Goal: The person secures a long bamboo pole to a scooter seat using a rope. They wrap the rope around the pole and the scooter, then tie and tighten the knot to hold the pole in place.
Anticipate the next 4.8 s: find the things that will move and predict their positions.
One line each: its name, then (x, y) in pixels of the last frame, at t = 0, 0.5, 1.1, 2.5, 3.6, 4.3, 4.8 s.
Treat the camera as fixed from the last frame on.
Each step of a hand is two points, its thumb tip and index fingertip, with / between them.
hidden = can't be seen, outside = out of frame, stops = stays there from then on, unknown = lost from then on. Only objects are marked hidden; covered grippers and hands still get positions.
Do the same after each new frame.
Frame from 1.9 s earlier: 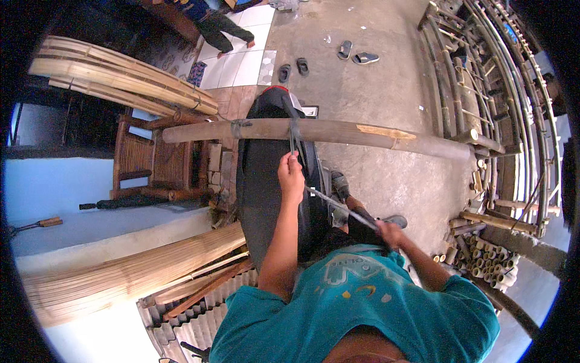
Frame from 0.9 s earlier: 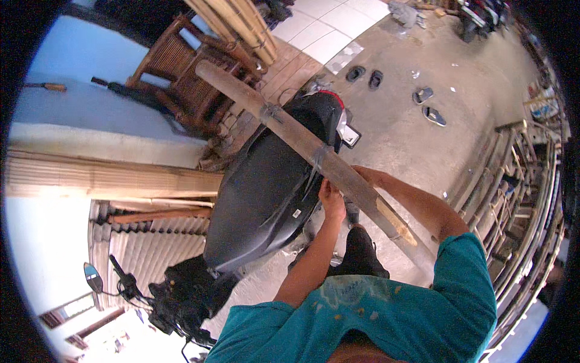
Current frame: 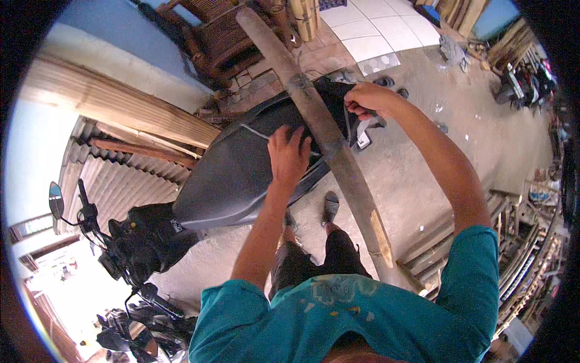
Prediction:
dark grey rubber tie strap: (348, 123) (364, 122) (346, 150) (342, 153) (346, 153) (340, 152) (296, 115)
left hand: (308, 142)/(303, 129) (309, 126)/(307, 113) (313, 116)/(310, 106) (308, 112)/(308, 106) (310, 109)/(310, 104) (303, 106)/(309, 106) (296, 111)/(293, 109)
right hand: (345, 101)/(350, 109) (341, 101)/(345, 111) (311, 79)/(309, 107) (305, 80)/(320, 82) (305, 76)/(332, 77) (315, 68)/(301, 94) (305, 63)/(309, 77)

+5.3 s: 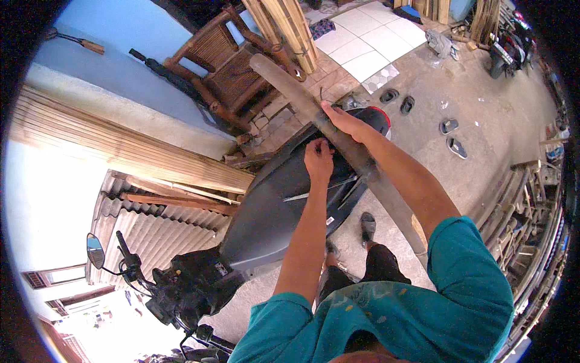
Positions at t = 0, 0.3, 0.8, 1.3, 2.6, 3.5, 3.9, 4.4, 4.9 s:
dark grey rubber tie strap: (325, 149) (331, 160) (333, 158) (349, 200) (355, 214) (370, 234) (377, 248) (397, 237) (414, 227)
left hand: (323, 143)/(323, 141) (328, 153)/(327, 153) (336, 158)/(333, 155) (342, 162)/(346, 165) (345, 212)/(343, 211) (364, 132)/(361, 142) (356, 133)/(356, 142) (337, 130)/(335, 139) (328, 131)/(320, 126)
right hand: (324, 101)/(329, 111) (332, 135)/(332, 124) (335, 148)/(334, 143) (324, 243)/(329, 233) (366, 241)/(368, 236) (369, 257)/(365, 271) (386, 252)/(378, 265) (395, 238)/(386, 236) (414, 200)/(411, 209)

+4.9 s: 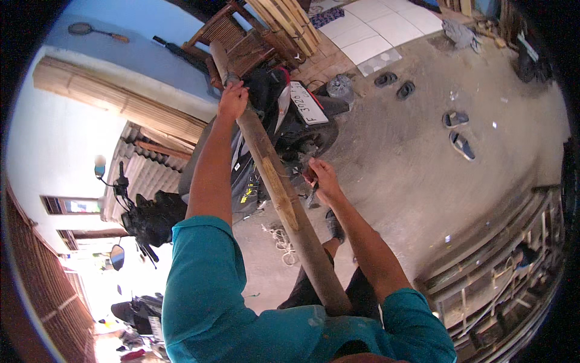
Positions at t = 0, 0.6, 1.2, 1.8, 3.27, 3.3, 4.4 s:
dark grey rubber tie strap: (311, 189) (310, 160) (290, 109) (249, 79) (255, 75) (255, 71) (273, 99)
left hand: (244, 92)/(244, 89) (273, 129)/(251, 129) (271, 138)/(249, 140) (245, 106)/(243, 132) (267, 114)/(248, 121) stops
right hand: (311, 157)/(309, 167) (308, 158)/(312, 160) (302, 103)/(304, 104) (248, 78)/(271, 79) (241, 45)/(248, 52) (241, 40)/(248, 49) (248, 79)/(255, 97)

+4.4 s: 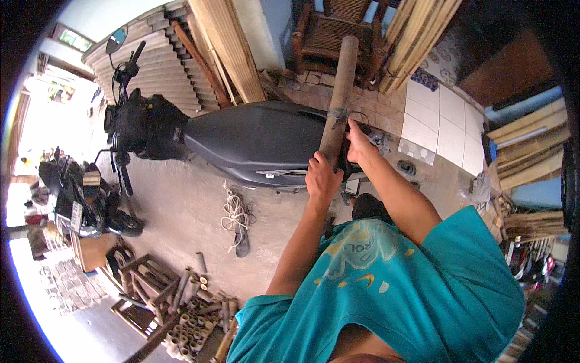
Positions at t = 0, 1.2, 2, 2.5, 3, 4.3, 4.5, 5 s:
dark grey rubber tie strap: (347, 156) (350, 155) hidden hidden (256, 172) (297, 195) (296, 193) (315, 229)
left hand: (340, 172)/(316, 153) (343, 168)/(322, 156) (344, 171)/(324, 157) (344, 168)/(322, 161) (295, 181)/(293, 179) (295, 174)/(293, 191) (289, 173)/(286, 188) (297, 195)/(306, 196)
right hand: (349, 118)/(334, 131) (356, 121)/(347, 127) (329, 115)/(333, 109) (231, 185)/(243, 186) (223, 163)/(227, 157) (309, 126)/(317, 128) (306, 127)/(314, 126) (321, 180)/(311, 178)

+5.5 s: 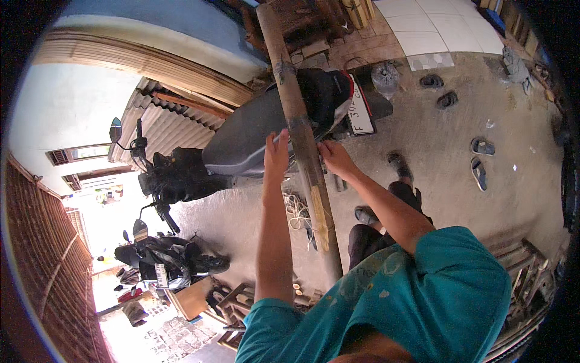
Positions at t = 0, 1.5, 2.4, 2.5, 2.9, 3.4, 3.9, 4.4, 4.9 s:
dark grey rubber tie strap: (326, 159) (321, 101) (322, 74) (320, 81) (324, 102) hidden hidden hidden hidden
left hand: (285, 134)/(282, 137) (307, 116)/(278, 123) (317, 121)/(293, 117) (317, 120)/(293, 117) (323, 117)/(293, 113) (321, 121)/(291, 115) (322, 121)/(294, 116) (322, 119)/(294, 114) (323, 116)/(293, 113)
right hand: (318, 146)/(320, 151) (302, 63)/(313, 71) (316, 86)/(317, 83) (319, 82)/(320, 79) (302, 60)/(293, 78) (303, 66)/(293, 84) (306, 65)/(308, 87) (278, 82)/(279, 76) (288, 92)/(291, 90)

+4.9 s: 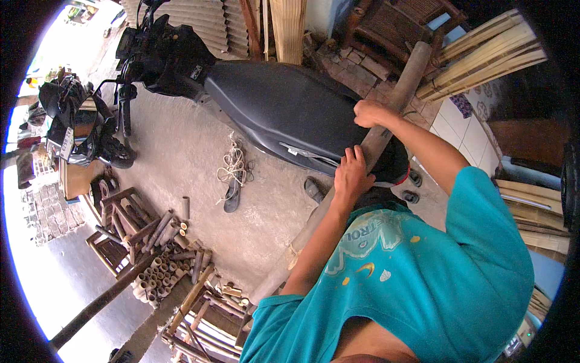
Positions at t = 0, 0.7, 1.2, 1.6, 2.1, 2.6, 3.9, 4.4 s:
dark grey rubber tie strap: hidden (336, 163) (294, 182) (288, 191) (312, 163) (283, 179) (341, 170) (349, 176)
left hand: (372, 177)/(356, 148) (358, 191)/(337, 168) (343, 209)/(327, 187) (338, 190)/(334, 178) (297, 154)/(306, 171) (308, 174)/(320, 179) (311, 166)/(304, 165) (305, 126)/(312, 139)
right hand: (362, 119)/(364, 118) (333, 144)/(348, 150) (293, 160)/(312, 175) (296, 188)/(310, 192) (364, 190)/(358, 184) (328, 175)/(322, 170) (385, 178)/(372, 182) (377, 189)/(381, 205)

